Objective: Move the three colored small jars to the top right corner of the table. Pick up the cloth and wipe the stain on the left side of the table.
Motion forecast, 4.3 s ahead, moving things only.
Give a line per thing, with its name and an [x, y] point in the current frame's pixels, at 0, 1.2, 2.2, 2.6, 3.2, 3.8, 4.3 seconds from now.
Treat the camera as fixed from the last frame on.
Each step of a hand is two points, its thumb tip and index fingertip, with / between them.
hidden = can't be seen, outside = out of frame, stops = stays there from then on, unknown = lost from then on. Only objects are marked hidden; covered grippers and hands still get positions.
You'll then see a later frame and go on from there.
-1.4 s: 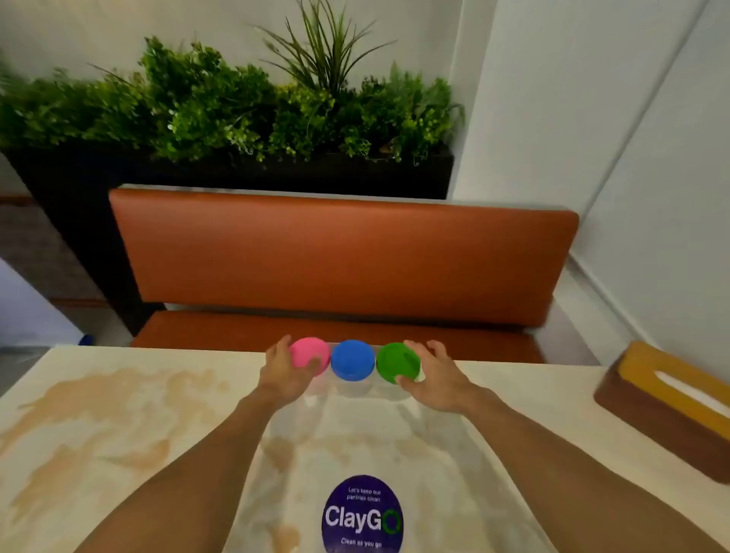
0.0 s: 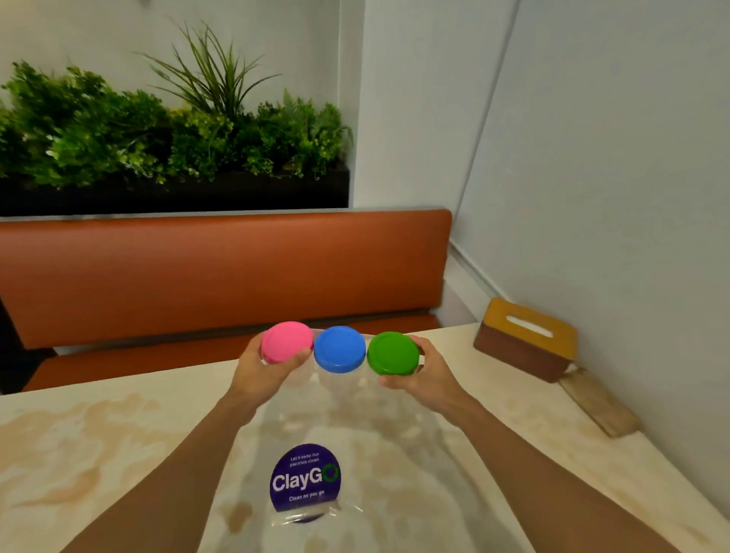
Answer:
three small jars with pink, blue and green lids: [340, 356] [515, 361] [526, 365] [526, 365] [526, 365] [526, 365] hidden
folded brown cloth: [599, 402] [599, 402] [598, 400] [604, 395] [583, 387] outside outside
left hand: [308, 351]/[277, 331] [462, 343]/[445, 334] [511, 345]/[509, 341] [558, 398]/[576, 401] [616, 379]/[611, 381] outside outside
right hand: [376, 383]/[401, 340] [556, 375]/[561, 363] [597, 410]/[609, 401] [624, 402]/[621, 406] [635, 388]/[629, 378] outside outside

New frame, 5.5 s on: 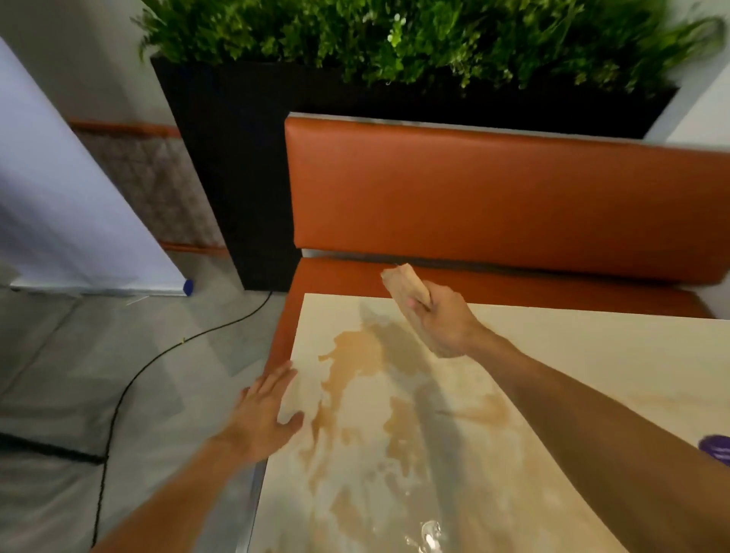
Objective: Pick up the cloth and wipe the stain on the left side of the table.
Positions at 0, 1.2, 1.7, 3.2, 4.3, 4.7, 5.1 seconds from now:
folded brown cloth: [413, 303] [323, 341] [357, 374] [254, 404] [299, 420] [279, 520] [269, 518]
left hand: [305, 407]/[292, 364] [290, 407]/[285, 359] [292, 409]/[288, 361] [223, 441]/[252, 391] [301, 442]/[329, 401] outside/[309, 488] [267, 530]/[296, 504]
right hand: [405, 298]/[404, 286] [328, 356]/[306, 340] [374, 387]/[341, 377] [249, 405]/[256, 388] [425, 489]/[424, 454] [422, 493]/[426, 455] [426, 514]/[420, 483]

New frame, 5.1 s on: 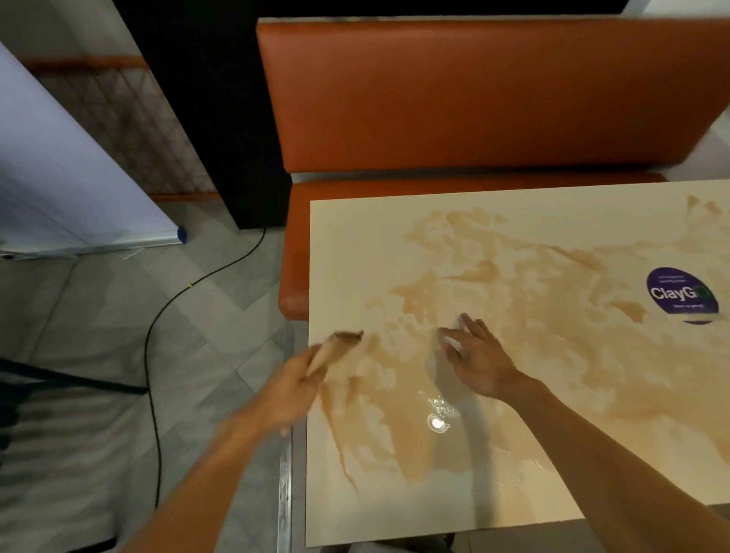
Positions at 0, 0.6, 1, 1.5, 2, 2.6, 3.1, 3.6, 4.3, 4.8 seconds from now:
folded brown cloth: [328, 358] [361, 367] [328, 404] [289, 393] [340, 455] [410, 497] [367, 397] [403, 460] [493, 476] [543, 425]
left hand: [329, 365]/[347, 347] [346, 382]/[393, 364] [302, 423]/[356, 396] [272, 416]/[302, 370] [355, 472]/[336, 414] [447, 540]/[411, 454] [365, 403]/[371, 368] [417, 486]/[416, 420] [505, 465]/[516, 470] [526, 375]/[540, 380]
right hand: [447, 345]/[438, 329] [455, 359]/[443, 337] [454, 360]/[444, 338] [454, 363]/[446, 337] [450, 367]/[444, 338] [452, 365]/[444, 338] [478, 370]/[465, 358] [511, 387]/[494, 366] [542, 406]/[518, 401] [531, 419]/[506, 399]

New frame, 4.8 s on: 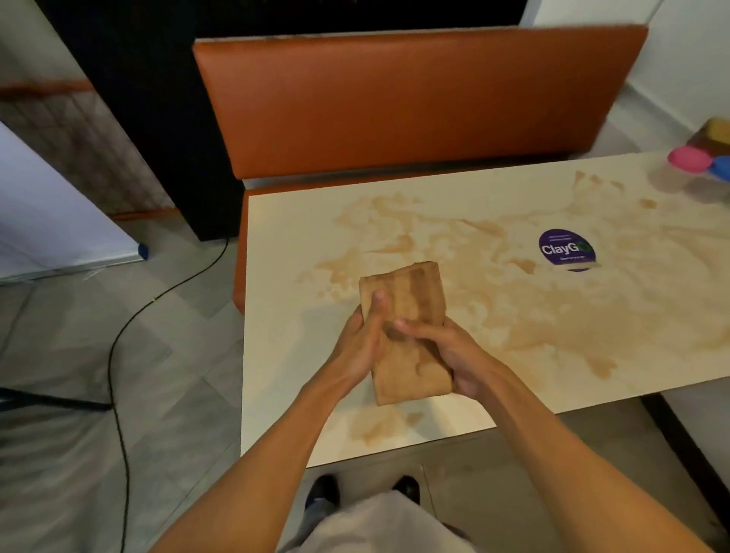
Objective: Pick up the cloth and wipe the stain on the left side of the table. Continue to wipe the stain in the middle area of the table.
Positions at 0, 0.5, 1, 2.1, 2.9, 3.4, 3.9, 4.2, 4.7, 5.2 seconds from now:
folded brown cloth: [406, 332] [482, 322] [444, 386] [386, 312] [323, 445] [321, 323] [333, 324] [354, 390] [396, 413] [378, 379]
left hand: [386, 291]/[410, 302] [311, 349]/[311, 318] [306, 360]/[311, 325] [287, 364]/[295, 328] [284, 364]/[292, 329] [282, 355]/[283, 319] [279, 351]/[280, 317] [277, 352]/[277, 318] [275, 353]/[281, 321] [270, 351]/[282, 324]
right hand: [389, 322]/[383, 318] [473, 329]/[471, 336] [427, 402]/[448, 360] [397, 325]/[392, 296] [325, 473]/[303, 423] [336, 329]/[320, 307] [344, 337]/[316, 306] [368, 403]/[332, 374] [423, 419]/[385, 387] [359, 409]/[367, 357]

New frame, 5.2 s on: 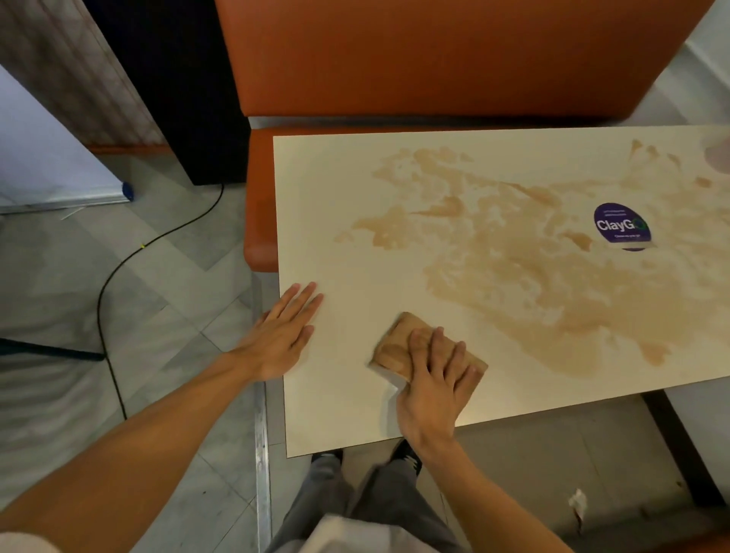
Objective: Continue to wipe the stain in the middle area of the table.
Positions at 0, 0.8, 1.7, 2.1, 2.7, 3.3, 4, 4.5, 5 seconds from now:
folded brown cloth: [427, 357] [294, 392] [342, 285] [317, 169] [340, 227] [376, 303] [386, 131] [394, 153] [365, 204]
left hand: [312, 324]/[319, 292] [228, 342]/[245, 327] [346, 268]/[351, 265] [315, 183]/[321, 150] [345, 241]/[355, 202] [393, 328]/[398, 285] [379, 134]/[391, 124] [384, 169]/[418, 150] [357, 224]/[387, 199]
right hand: [405, 387]/[415, 333] [303, 397]/[287, 373] [388, 231]/[362, 253] [435, 218]/[423, 208] [432, 224]/[425, 205] [434, 226]/[426, 207] [449, 197]/[440, 181] stops

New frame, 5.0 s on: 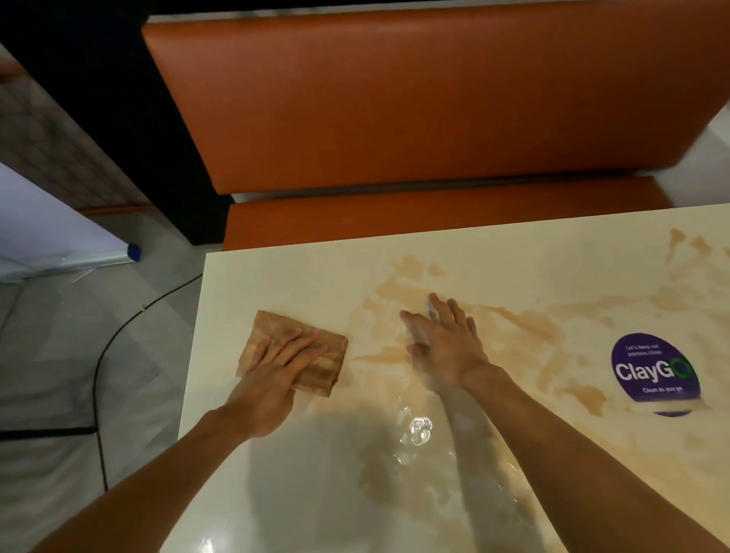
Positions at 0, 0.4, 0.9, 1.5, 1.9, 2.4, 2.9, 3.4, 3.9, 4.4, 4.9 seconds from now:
folded brown cloth: [293, 353] [290, 449] [272, 444] [379, 315] [444, 249] [394, 282] [334, 362] [373, 224] [349, 331] [319, 466] [337, 441]
left hand: [281, 383]/[323, 344] [288, 491]/[327, 433] [280, 433]/[295, 413] [291, 305]/[288, 293] [286, 342]/[270, 301] [287, 340]/[271, 301] [269, 336]/[271, 300] [269, 335]/[272, 300] [276, 333]/[272, 298] [275, 338]/[272, 304] [271, 376]/[270, 334]
right hand: [411, 342]/[403, 311] [408, 345]/[400, 314] [319, 408]/[308, 399] [375, 292]/[365, 302] [440, 257]/[441, 232] [370, 290]/[374, 251] [323, 379]/[303, 350] [373, 234]/[366, 207] [332, 348]/[320, 316] [315, 504]/[281, 469] [339, 434]/[313, 427]

